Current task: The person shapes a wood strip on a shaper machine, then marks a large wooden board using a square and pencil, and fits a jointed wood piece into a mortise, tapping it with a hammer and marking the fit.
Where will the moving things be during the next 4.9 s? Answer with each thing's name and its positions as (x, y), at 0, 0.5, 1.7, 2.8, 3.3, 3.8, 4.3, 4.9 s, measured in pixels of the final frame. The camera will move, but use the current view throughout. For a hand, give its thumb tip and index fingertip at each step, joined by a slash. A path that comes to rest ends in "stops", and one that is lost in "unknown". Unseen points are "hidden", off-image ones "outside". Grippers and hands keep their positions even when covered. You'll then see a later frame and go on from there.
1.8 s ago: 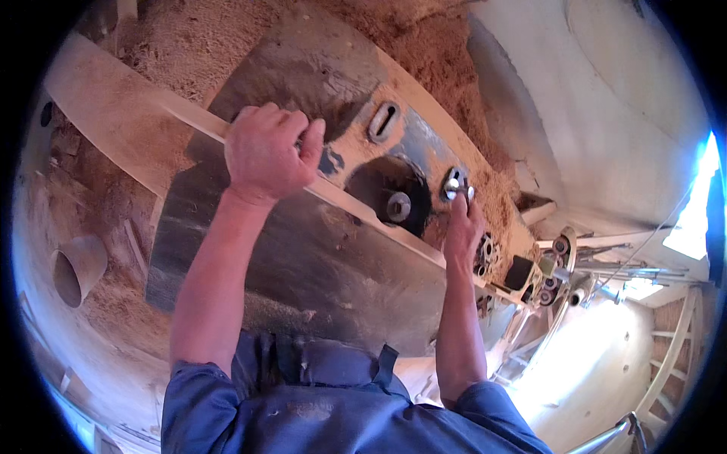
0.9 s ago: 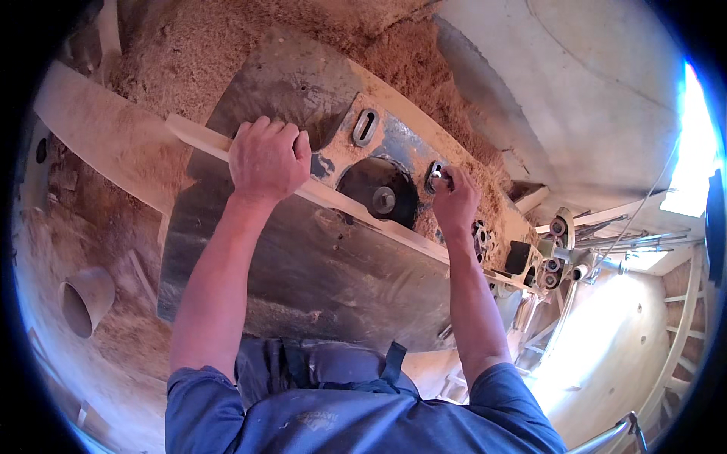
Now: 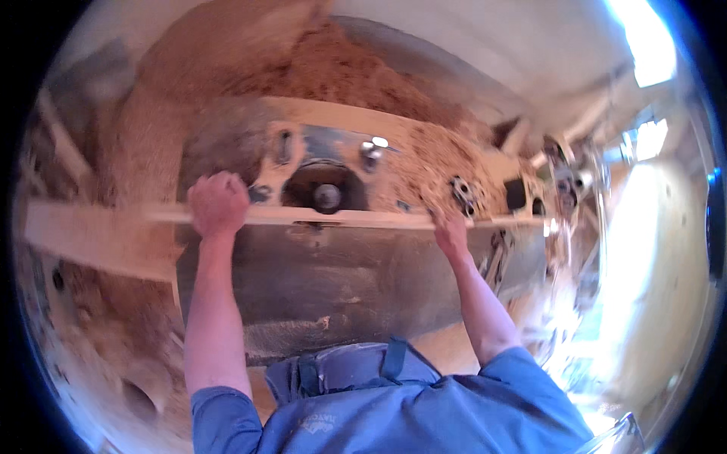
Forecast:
wooden shaper fence with metal bracket: (318, 216) (309, 209) (300, 210) stops
steel T-handle clamp bolt: hidden (474, 273) (306, 162) (295, 138) (299, 146) (285, 149) stops
left hand: (232, 178)/(228, 187) (197, 222)/(183, 208) (281, 145)/(275, 135) (277, 130)/(264, 133) (272, 144)/(263, 143) (263, 141)/(263, 131) (232, 134)/(232, 124) (234, 164)/(225, 176)
right hand: (430, 212)/(429, 201) (439, 237)/(449, 227) (369, 311)/(376, 302) (365, 313)/(372, 302) (365, 313)/(373, 301) (367, 313)/(374, 303) (399, 286)/(403, 278) (413, 206)/(412, 216)

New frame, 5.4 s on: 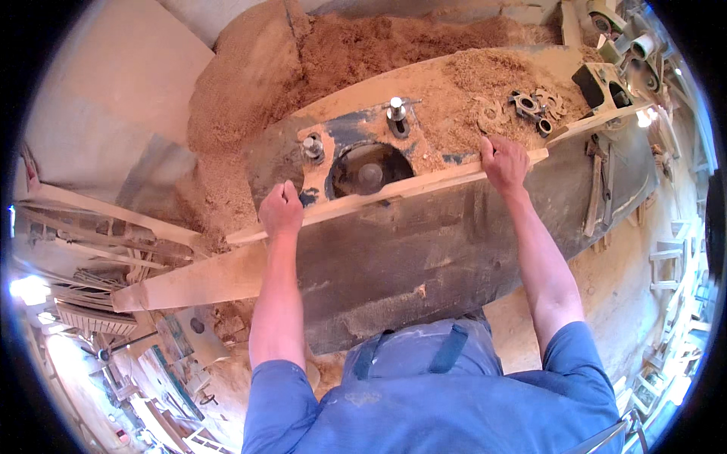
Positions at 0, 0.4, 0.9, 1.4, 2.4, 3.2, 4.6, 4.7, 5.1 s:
wooden shaper fence with metal bracket: (379, 194) (375, 190) (379, 196) (373, 200) (374, 199) (372, 199) (395, 197) (390, 199) (380, 196)
left hand: (288, 183)/(289, 194) (292, 173)/(293, 182) (319, 138)/(313, 147) (277, 168)/(274, 162) (318, 144)/(314, 137) (316, 153)/(315, 146) (285, 185)/(275, 179) (283, 183)/(275, 178) (283, 180)/(281, 177)
right hand: (487, 141)/(491, 151) (480, 136)/(488, 145) (483, 139)/(490, 147) (485, 140)/(489, 147) (487, 140)/(488, 144) (483, 141)/(486, 147) (451, 126)/(435, 115) (421, 116)/(393, 109) (416, 103)/(402, 96)

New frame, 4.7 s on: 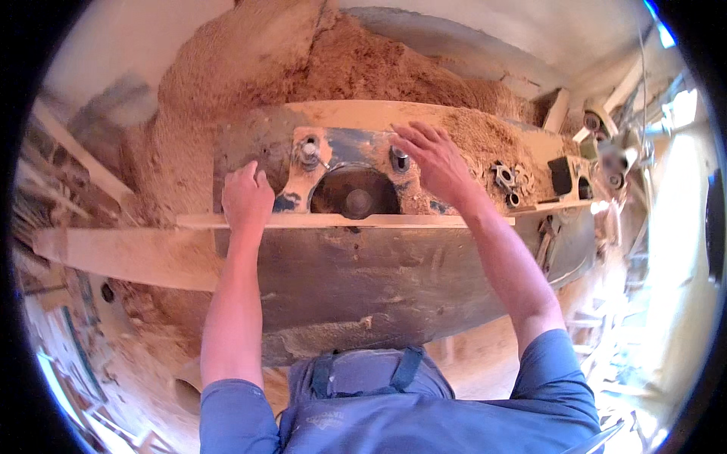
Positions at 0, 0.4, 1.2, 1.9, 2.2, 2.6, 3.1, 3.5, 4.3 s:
wooden shaper fence with metal bracket: (354, 222) (338, 220) (347, 220) (344, 220) (344, 221) (346, 220) (342, 220) (343, 221) (350, 223)
steel T-handle clamp bolt: (400, 154) (412, 146) (396, 141) (415, 148) (408, 146) (417, 146) (412, 151) stops
left hand: (259, 173)/(250, 164) (261, 170)/(258, 165) (263, 174)/(261, 169) (264, 176)/(263, 174) (263, 177)/(262, 176) (261, 177)/(262, 175) (265, 180)/(265, 177) (264, 178)/(263, 176) (274, 179)/(273, 185)
right hand: (425, 158)/(403, 142) (424, 145)/(413, 133) (398, 136)/(389, 135) (423, 164)/(423, 137) (429, 168)/(409, 155) (408, 129)/(412, 128) (416, 146)/(416, 131) (413, 140)/(422, 130) (460, 198)/(466, 201)

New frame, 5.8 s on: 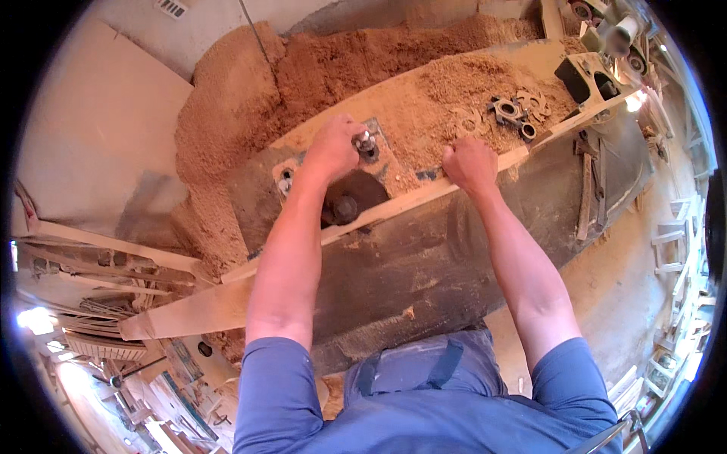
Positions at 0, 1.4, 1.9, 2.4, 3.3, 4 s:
wooden shaper fence with metal bracket: (363, 219) (358, 219) (371, 214) (380, 210) (380, 214) (388, 209)
steel T-handle clamp bolt: (365, 142) (365, 141) (364, 138) (342, 143) (336, 149) hidden
left hand: (355, 152)/(364, 136) (340, 172)/(330, 173) (358, 146)/(369, 138) (358, 137)/(346, 141) (339, 132)/(334, 139) (360, 166)/(368, 143)
right hand: (451, 149)/(458, 156) (446, 157)/(451, 164) (441, 157)/(447, 163) (432, 159)/(436, 167) (415, 166)/(417, 168) (420, 175)/(423, 175)

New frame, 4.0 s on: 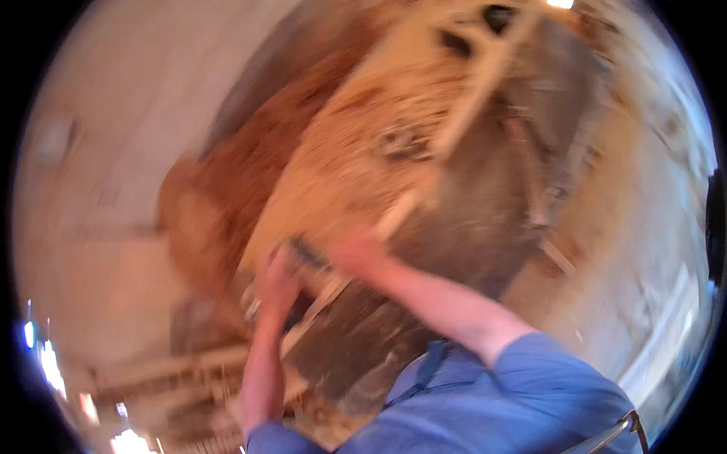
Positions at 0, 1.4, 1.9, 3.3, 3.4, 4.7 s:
wooden shaper fence with metal bracket: (324, 297) (319, 303) (313, 309) stops
left hand: (290, 274)/(284, 255) (289, 238)/(282, 239) (286, 259)/(290, 246) (255, 314)/(252, 306) (250, 318)/(247, 312) (267, 320)/(251, 317)
right hand: (339, 255)/(343, 252) (350, 238)/(360, 239) (349, 240)/(358, 240) (356, 228)/(365, 230) stops

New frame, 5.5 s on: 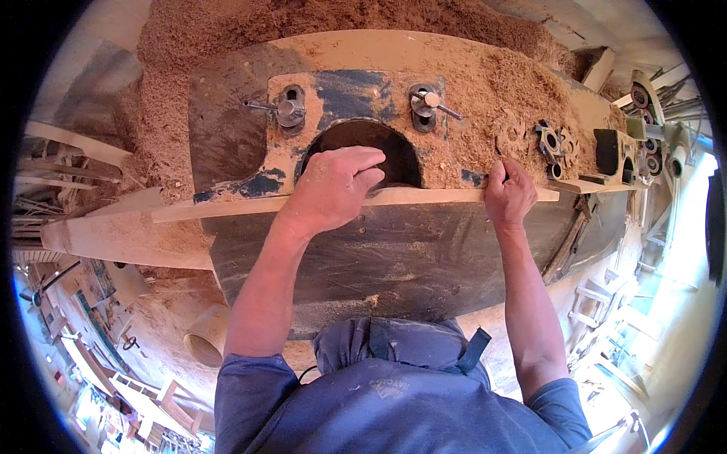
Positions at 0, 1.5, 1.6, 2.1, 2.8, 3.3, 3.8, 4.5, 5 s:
wooden shaper fence with metal bracket: (369, 196) (359, 175) (347, 180) (340, 185) (348, 183) (354, 193) (348, 193) (352, 196) (358, 203)
wooden-handled hammer: (568, 242) hidden hidden (583, 239) (497, 175) (499, 170) (515, 85) (451, 68) (390, 28)
left hand: (378, 174)/(378, 158) (253, 148)/(252, 155) (242, 158)/(241, 162) (251, 163)/(243, 167) (255, 157)/(250, 159) (237, 155)/(239, 166) (236, 155)/(239, 165) (237, 158)/(240, 164) (240, 162)/(244, 166)
right hand: (499, 166)/(502, 177) (548, 236)/(550, 235) (545, 234)/(546, 233) (586, 237)/(588, 238) (508, 172)/(513, 162) (526, 164)/(524, 155) (512, 97)/(520, 100) (475, 87)/(462, 79) (382, 48)/(382, 42)

